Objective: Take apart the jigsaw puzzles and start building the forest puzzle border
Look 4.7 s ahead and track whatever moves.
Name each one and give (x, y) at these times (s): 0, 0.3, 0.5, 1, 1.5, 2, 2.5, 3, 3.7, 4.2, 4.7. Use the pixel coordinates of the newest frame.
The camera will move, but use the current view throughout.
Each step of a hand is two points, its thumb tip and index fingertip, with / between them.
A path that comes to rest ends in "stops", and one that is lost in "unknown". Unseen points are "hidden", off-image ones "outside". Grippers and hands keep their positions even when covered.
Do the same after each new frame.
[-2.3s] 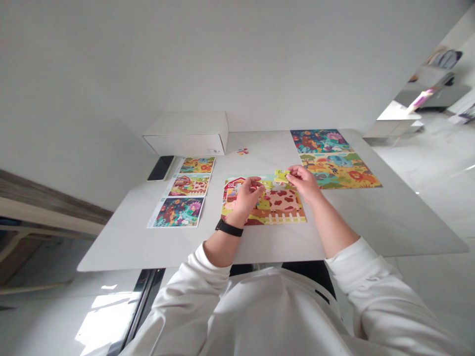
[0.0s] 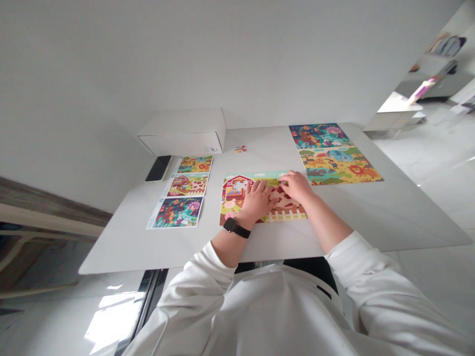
red barn puzzle piece: (241, 148) (241, 148) (241, 148) (241, 148) (241, 148) (241, 152) (234, 166) (227, 173) (237, 180) (237, 183) (238, 189)
left hand: (275, 199)/(274, 189) (277, 200)/(274, 189) (277, 199)/(274, 189) (262, 179)/(262, 169) (235, 151)/(236, 149) (240, 156)/(235, 152) (233, 163)/(229, 163) (227, 172)/(225, 173) (231, 174)/(232, 174) (236, 181)/(234, 176) (231, 185)/(233, 182)
right hand: (281, 184)/(278, 182) (282, 187)/(278, 185) (281, 187)/(278, 185) (278, 188)/(277, 185) (278, 187)/(276, 185) (278, 189)/(276, 184) (277, 186)/(277, 183) (249, 186)/(242, 175) (250, 187)/(246, 182) (250, 188)/(242, 183) (247, 189)/(243, 188)

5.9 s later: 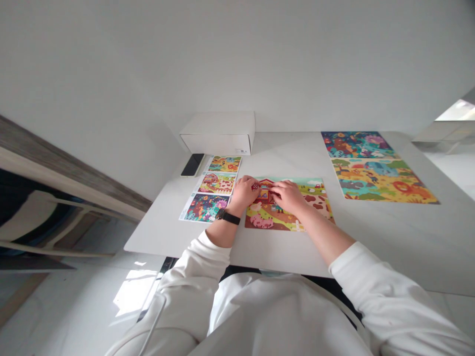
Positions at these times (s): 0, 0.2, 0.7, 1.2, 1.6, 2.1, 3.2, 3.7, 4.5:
farm jigsaw puzzle: (288, 203) (288, 203) (288, 203) (288, 203) (288, 203) (288, 203) (288, 203) (287, 203) (291, 174)
left hand: (258, 189)/(260, 186) (258, 188)/(260, 185) (262, 192)/(262, 182) (259, 191)/(264, 182) (258, 191)/(262, 185) (262, 192)/(263, 182) (282, 221)/(285, 196) (283, 230)/(292, 207) (274, 190)/(274, 184)
right hand: (272, 194)/(268, 193) (272, 194)/(267, 193) (273, 196)/(268, 194) (273, 196)/(268, 191) (272, 196)/(268, 192) (273, 197)/(268, 191) (306, 213)/(304, 201) (304, 229)/(298, 216) (305, 191)/(300, 183)

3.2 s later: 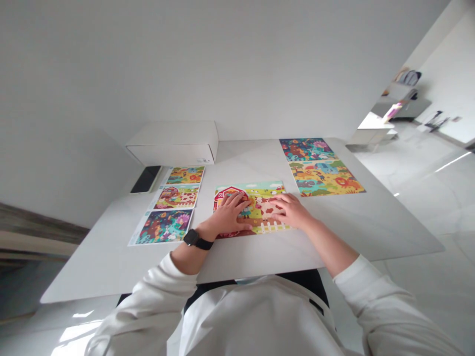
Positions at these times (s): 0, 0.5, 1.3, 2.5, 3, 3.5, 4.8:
farm jigsaw puzzle: (253, 209) (251, 209) (254, 181) (260, 167) stops
left hand: (250, 228)/(251, 202) (251, 237)/(258, 212) (239, 197)/(239, 192) (244, 182)/(244, 176) (248, 180)/(246, 173) (256, 208)/(259, 208) (246, 199)/(242, 208)
right hand: (271, 215)/(268, 204) (270, 231)/(263, 220) (269, 195)/(264, 188) (271, 182)/(271, 176) (277, 178)/(273, 172) (270, 205)/(263, 205) (271, 209)/(265, 208)

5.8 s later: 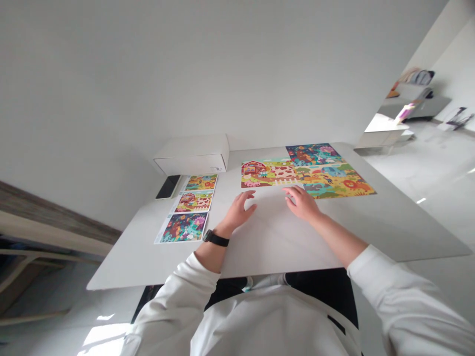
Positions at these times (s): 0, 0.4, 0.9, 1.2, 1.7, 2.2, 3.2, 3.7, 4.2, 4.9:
farm jigsaw puzzle: (269, 173) (269, 173) (269, 172) (265, 182) (264, 215) stops
blue and red puzzle corner piece: hidden hidden hidden hidden hidden hidden (231, 198) (234, 200) (244, 193) hidden
left hand: (254, 205)/(255, 193) (251, 183)/(253, 174) (258, 184)/(256, 176) (253, 194)/(254, 187) (249, 232)/(251, 221) (231, 192)/(229, 187) (228, 189)/(224, 186) (236, 204)/(236, 197) (241, 189)/(243, 192) (249, 198)/(248, 191)
right hand: (288, 198)/(281, 191) (289, 179)/(287, 173) (273, 178)/(276, 172) (269, 193)/(273, 181) (278, 236)/(273, 217) (287, 191)/(287, 188) (290, 189)/(291, 184) (293, 193)/(289, 187) (288, 189)/(287, 184) (271, 196)/(270, 188)

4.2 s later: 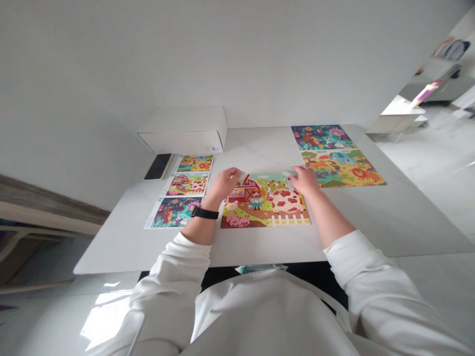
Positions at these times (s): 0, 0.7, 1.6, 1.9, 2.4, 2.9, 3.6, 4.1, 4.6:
pale blue puzzle edge section: hidden (263, 180) (265, 169) (267, 169) (269, 174) stops
left hand: (239, 173)/(241, 177) (248, 183)/(247, 175) (249, 171)/(251, 169) (251, 172)/(255, 168) (248, 173)/(246, 166) (241, 189)/(241, 178) (238, 195)/(240, 186) (239, 189)/(242, 184) (238, 182)/(241, 175)
right hand: (291, 175)/(290, 170) (272, 182)/(271, 173) (272, 171)/(274, 169) (271, 168)/(271, 167) (272, 166)/(269, 163) (271, 190)/(271, 182) (272, 195)/(272, 187) (271, 192)/(268, 187) (271, 183)/(271, 181)

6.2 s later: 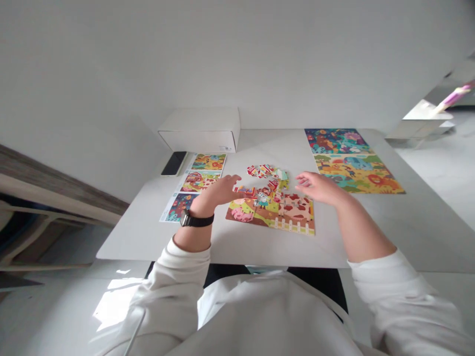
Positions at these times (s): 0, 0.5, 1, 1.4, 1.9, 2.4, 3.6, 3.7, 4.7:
farm jigsaw puzzle: (271, 210) (271, 210) (270, 211) (274, 209) (277, 209) (273, 209) (272, 209) (273, 208) (281, 214)
left hand: (244, 196)/(242, 181) (228, 193)/(226, 194) (245, 199)/(239, 199) (237, 194)/(237, 192) (241, 193)/(243, 189) (240, 197)/(242, 193) (247, 219)/(249, 204) (246, 218)/(247, 203) (229, 200)/(231, 196)
right hand: (294, 189)/(294, 183) (323, 200)/(316, 204) (299, 205)/(302, 202) (309, 196)/(308, 199) (312, 193)/(310, 195) (294, 188)/(291, 182) (292, 224)/(286, 213) (293, 222)/(287, 210) (299, 226)/(293, 207)

